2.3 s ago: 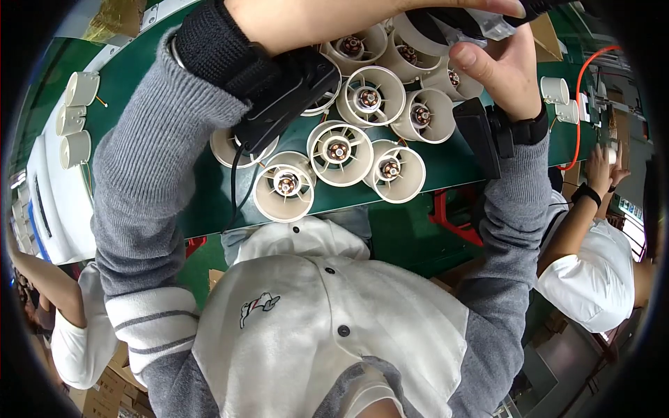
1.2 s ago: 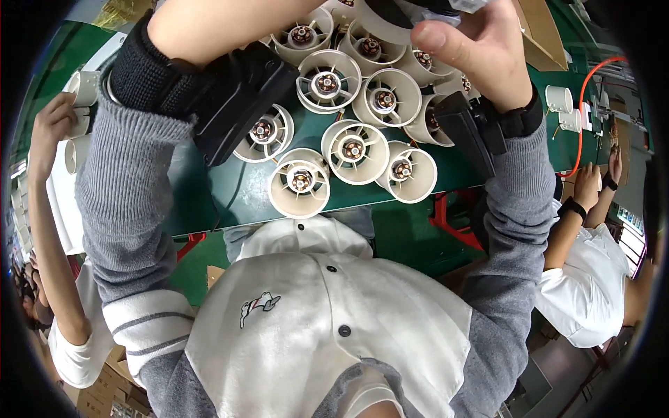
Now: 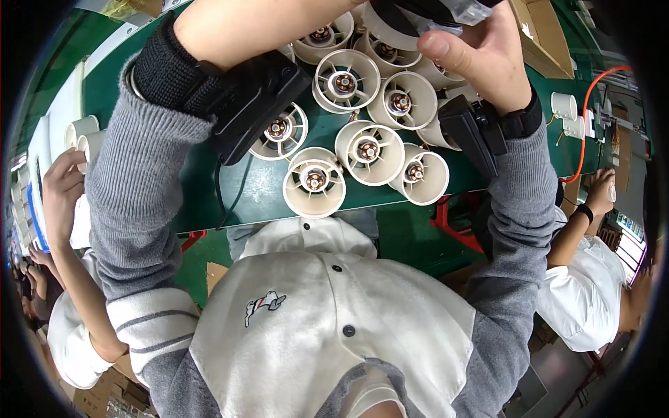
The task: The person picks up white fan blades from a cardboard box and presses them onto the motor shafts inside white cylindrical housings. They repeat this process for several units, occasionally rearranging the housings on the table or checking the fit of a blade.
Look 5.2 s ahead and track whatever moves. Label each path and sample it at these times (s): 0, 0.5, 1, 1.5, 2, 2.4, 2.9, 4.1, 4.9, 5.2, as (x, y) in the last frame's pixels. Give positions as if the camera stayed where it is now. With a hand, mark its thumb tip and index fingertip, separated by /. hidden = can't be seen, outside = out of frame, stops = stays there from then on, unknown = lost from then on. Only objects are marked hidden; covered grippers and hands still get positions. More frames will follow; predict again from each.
translucent dispenser with green cap and black tape: (423, 17) outside outside outside outside outside hidden hidden outside outside

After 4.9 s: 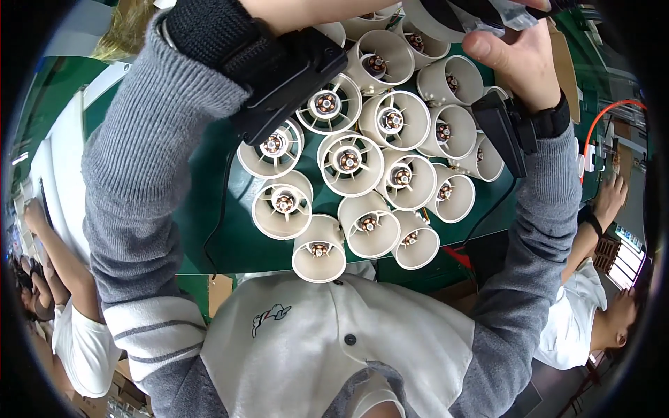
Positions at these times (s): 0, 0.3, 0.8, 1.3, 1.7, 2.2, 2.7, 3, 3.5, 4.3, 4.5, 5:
translucent dispenser with green cap and black tape: (465, 16) (469, 29) (471, 38) (475, 49) (508, 54) (505, 77) (504, 78) (503, 76) (531, 85) (522, 91) (524, 101) (518, 93)
right hand: (528, 102)/outside (540, 136)/outside (454, 77)/outside (481, 111)/outside (518, 101)/(511, 21) (507, 120)/(505, 50) (490, 126)/(495, 50) (493, 127)/(496, 49) (528, 125)/(537, 53) (520, 134)/(522, 59) (517, 128)/(518, 54) (513, 120)/(514, 51)

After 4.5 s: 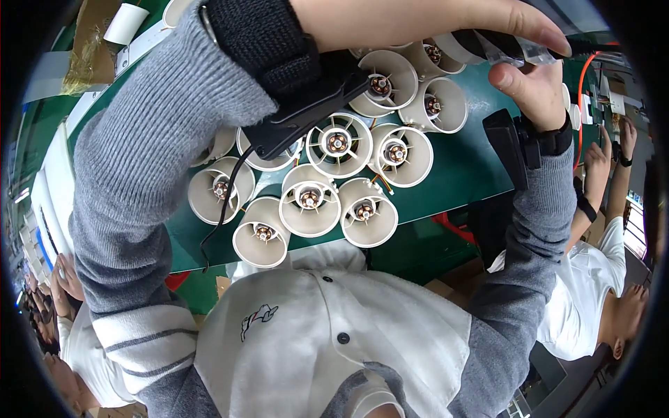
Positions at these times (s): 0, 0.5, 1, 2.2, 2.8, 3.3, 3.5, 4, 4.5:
translucent dispenser with green cap and black tape: (497, 48) (489, 41) (483, 42) (495, 71) (490, 66) (486, 65) (490, 64) (491, 62) outside
right hand: (495, 84)/(489, 16) (491, 77)/(485, 14) (496, 81)/(489, 11) (500, 121)/(482, 25) (490, 117)/(463, 24) (491, 116)/(465, 25) (491, 112)/(468, 23) (505, 110)/(484, 17) (486, 7)/outside

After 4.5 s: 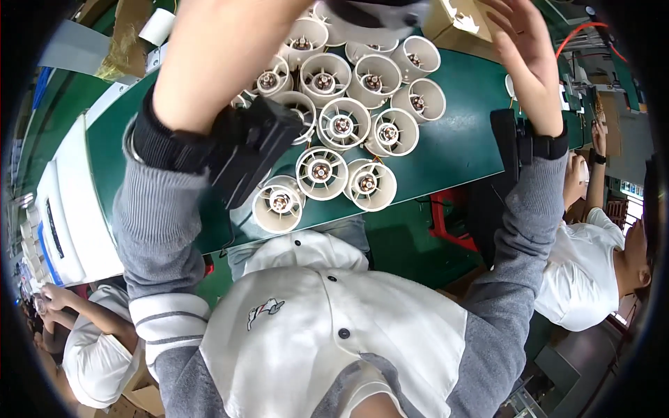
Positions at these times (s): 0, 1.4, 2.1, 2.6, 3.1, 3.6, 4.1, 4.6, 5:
white fan blade: hidden hidden hidden (257, 233) (163, 217) (165, 202) (142, 207) (127, 263) (212, 248)
white fan blade: hidden hidden hidden (273, 218) (186, 217) (184, 196) (183, 176) (151, 272) (317, 263)
left hand: outside (112, 184)/(65, 156) (229, 222)/(220, 207) (285, 238)/(272, 219) (174, 222)/(153, 208) (165, 219)/(171, 213) (149, 218)/(140, 218) (120, 284)/(114, 246) (215, 260)/(197, 258)
right hand: (473, 55)/(480, 7) (462, 51)/(457, 18) (512, 17)/(511, 14) (298, 202)/(270, 169) (199, 216)/(178, 200) (206, 204)/(196, 183) (199, 188)/(196, 182) (169, 265)/(166, 244) (339, 270)/(342, 244)

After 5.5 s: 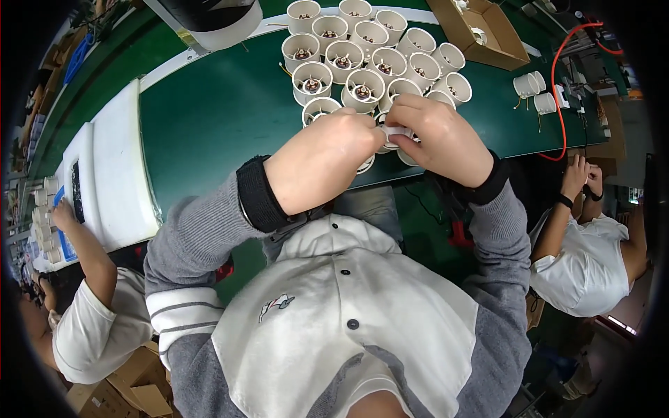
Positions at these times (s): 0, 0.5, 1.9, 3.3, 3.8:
white fan blade: hidden hidden hidden (232, 176) (216, 172)
white fan blade: hidden hidden hidden (233, 145) (215, 126)
left hand: (350, 153)/(366, 149) (359, 162)/(365, 159) (364, 192)/(363, 178) (222, 194)/(213, 175) (216, 192)/(208, 178)
right hand: (401, 133)/(396, 121) (391, 140)/(391, 136) (467, 45)/(459, 39) (249, 183)/(232, 162) (264, 181)/(247, 159)

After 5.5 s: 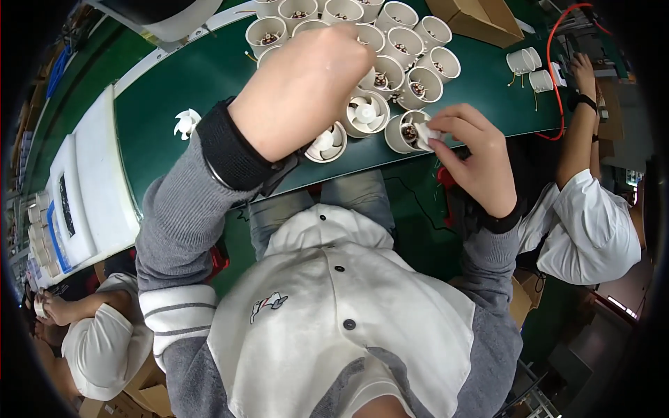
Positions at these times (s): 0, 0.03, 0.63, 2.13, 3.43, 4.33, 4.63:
white fan blade: (362, 78) (367, 77) (349, 63) (352, 77) (335, 70) stops
white fan blade: (425, 134) (422, 132) (416, 124) (407, 126) (412, 126) (411, 124) hidden
left hand: (335, 78)/(357, 61) (336, 74)/(355, 60) (330, 52)/(345, 40) (336, 63)/(338, 63) (308, 168)/(303, 152) (385, 176)/(393, 151) (409, 143)/(415, 101)
right hand: (441, 140)/(443, 126) (437, 139)/(438, 126) (423, 132)/(422, 118) (421, 136)/(419, 129) (425, 132)/(414, 119) stops

